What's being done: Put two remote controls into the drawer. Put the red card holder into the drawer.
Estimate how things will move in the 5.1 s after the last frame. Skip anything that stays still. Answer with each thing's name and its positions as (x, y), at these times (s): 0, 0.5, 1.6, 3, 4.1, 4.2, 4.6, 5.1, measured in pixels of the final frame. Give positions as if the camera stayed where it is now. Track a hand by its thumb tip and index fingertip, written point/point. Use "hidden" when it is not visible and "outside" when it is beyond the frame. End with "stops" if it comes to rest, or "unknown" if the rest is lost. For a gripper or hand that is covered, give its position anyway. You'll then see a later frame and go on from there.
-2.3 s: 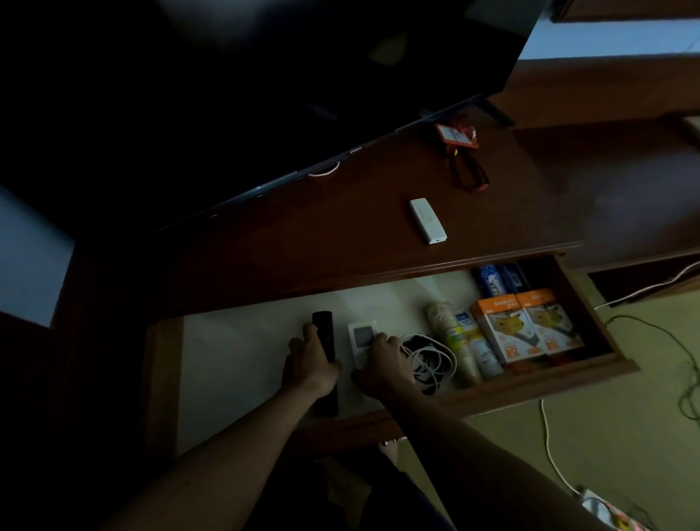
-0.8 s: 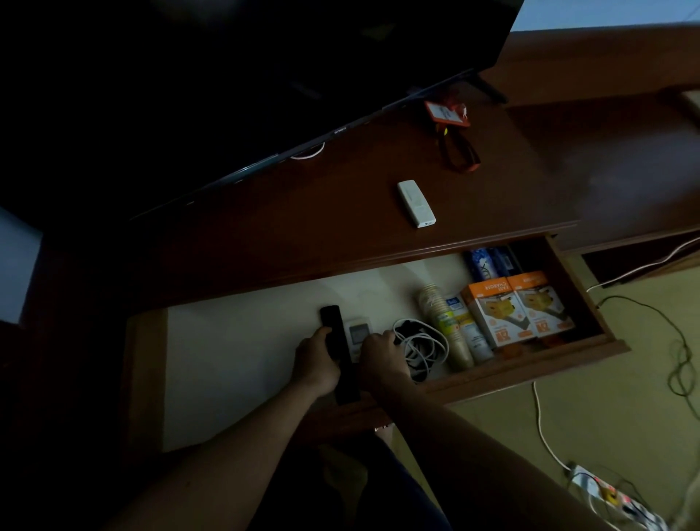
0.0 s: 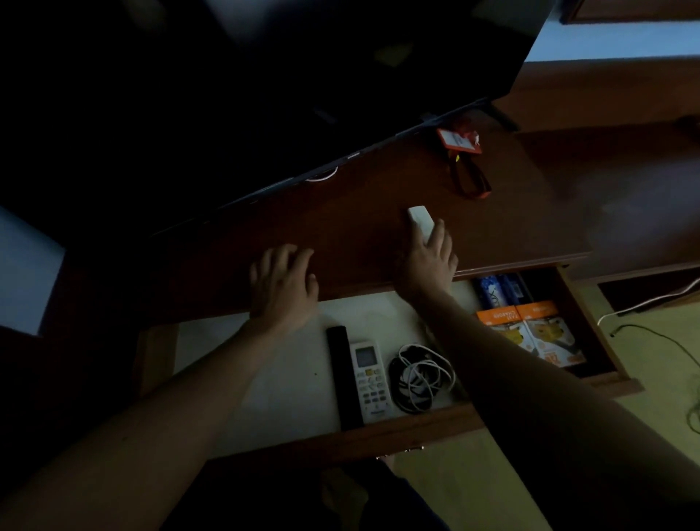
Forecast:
small plain white remote: (424, 226) (383, 247) (314, 369) hidden (329, 400) stops
left hand: (312, 277)/(307, 250) (273, 282)/(263, 257) (270, 285)/(262, 258) (271, 287)/(263, 258) (364, 266)/(370, 245) (388, 253)/(394, 234) (443, 190)/(445, 177) (455, 128)/(439, 133)
right hand: (401, 254)/(418, 221) (378, 263)/(391, 239) (306, 392)/(326, 373) (314, 407)/(322, 378) (403, 282)/(413, 272) (424, 268)/(433, 257) (488, 205)/(489, 200) (492, 172)/(494, 165)

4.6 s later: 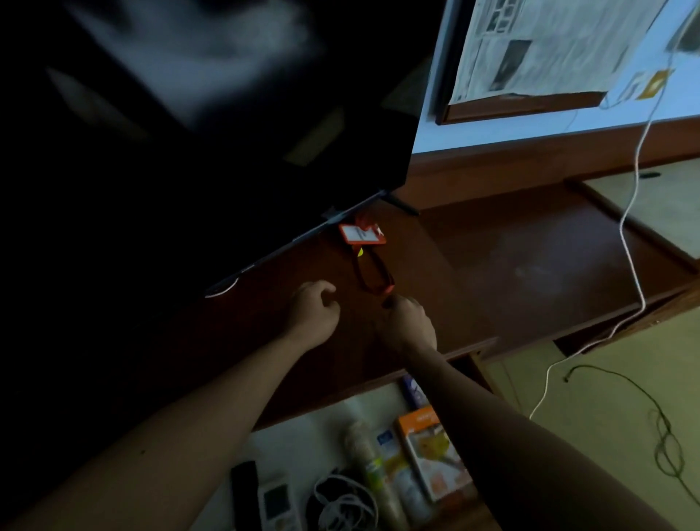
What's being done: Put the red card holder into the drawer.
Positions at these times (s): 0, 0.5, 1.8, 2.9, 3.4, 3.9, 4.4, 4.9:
red card holder with lanyard: (362, 233) (362, 234) (355, 300) (295, 382) (300, 345) (286, 345) (257, 370) (249, 406)
left hand: (333, 301)/(336, 286) (348, 230)/(336, 234) (366, 259)/(358, 237) (281, 324)/(271, 355) (262, 378)/(264, 392) (257, 378)/(267, 378) (248, 392)/(212, 346) (235, 416)/(225, 380)
right hand: (381, 311)/(384, 303) (390, 267)/(393, 258) (378, 270)/(372, 279) (310, 362)/(295, 351) (312, 349)/(300, 334) (299, 355)/(305, 344) (274, 397)/(260, 401) (248, 391)/(242, 416)

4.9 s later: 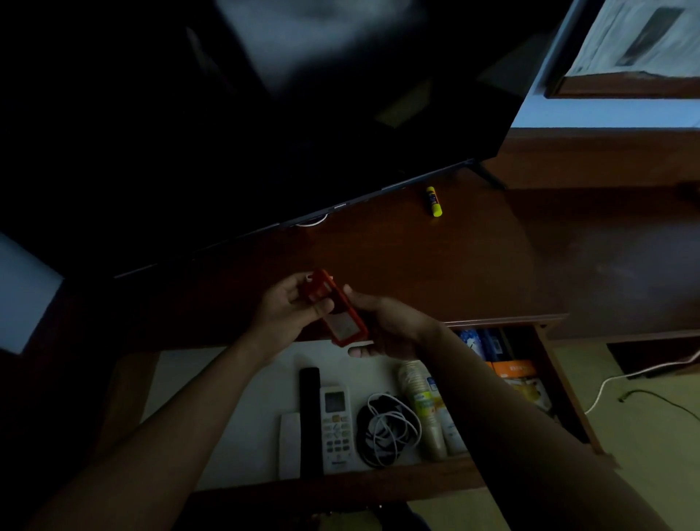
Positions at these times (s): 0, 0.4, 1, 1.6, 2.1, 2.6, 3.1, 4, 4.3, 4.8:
red card holder with lanyard: (336, 310) (322, 326) (269, 358) (254, 383) (302, 379) (374, 370) (373, 360) (367, 374) (367, 375) (375, 375)
left hand: (334, 306)/(326, 280) (308, 324)/(285, 280) (242, 361)/(246, 348) (228, 384)/(231, 377) (270, 373)/(274, 368) (328, 339)/(325, 305) (329, 336)/(322, 305) (328, 335)/(321, 305) (328, 335)/(321, 306) (355, 307)/(351, 292)
right hand: (348, 288)/(333, 313) (312, 318)/(306, 317) (255, 351)/(254, 348) (254, 378)/(253, 373) (309, 374)/(310, 372) (364, 365)/(376, 361) (371, 341)/(382, 333) (369, 367)/(375, 349) (366, 376)/(381, 356) (405, 326)/(404, 328)

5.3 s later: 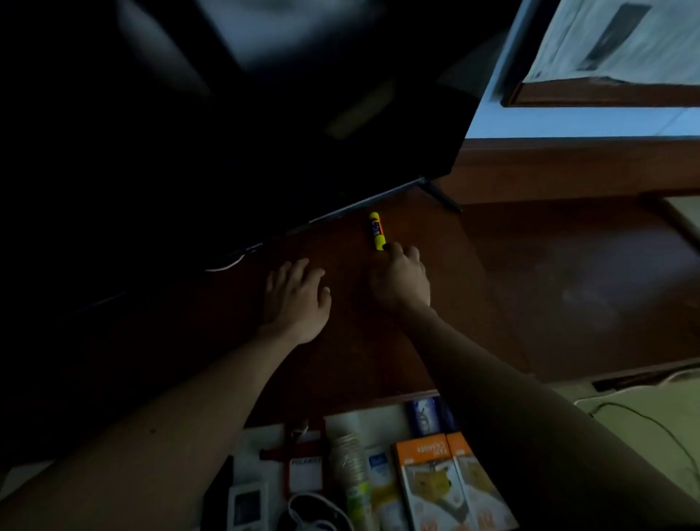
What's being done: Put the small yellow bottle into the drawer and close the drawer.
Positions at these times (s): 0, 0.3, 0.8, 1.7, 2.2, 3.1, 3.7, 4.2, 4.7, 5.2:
small yellow bottle (glue stick): (377, 231) (377, 225) (369, 239) (153, 527) (143, 521) hidden hidden outside stops
wooden drawer: (284, 482) (284, 482) (284, 482) (284, 482) (284, 482) (284, 482) (284, 482) (284, 482) (268, 480) (270, 476)
left hand: (325, 289)/(321, 269) (325, 279)/(320, 263) (325, 282)/(319, 264) (92, 476)/(105, 422) (103, 480)/(105, 422) (105, 483)/(106, 422) (105, 484)/(106, 422) (123, 506)/(124, 444) outside outside
right hand: (373, 269)/(388, 245) (366, 242)/(376, 215) (365, 257)/(369, 235) outside/(157, 502) outside/(151, 510) outside outside outside outside outside

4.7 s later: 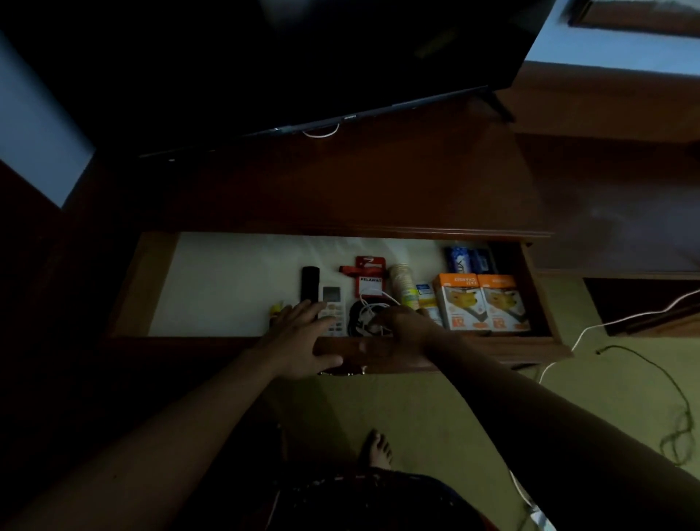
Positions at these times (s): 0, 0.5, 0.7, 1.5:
wooden drawer: (339, 293) (341, 293) (341, 286) (343, 264)
left hand: (341, 356)/(337, 314) (337, 357)/(340, 305) (336, 344)/(339, 283) (335, 258)/(327, 186)
right hand: (365, 342)/(366, 325) (387, 359)/(369, 326) (382, 346)/(365, 302) (371, 263)/(391, 195)

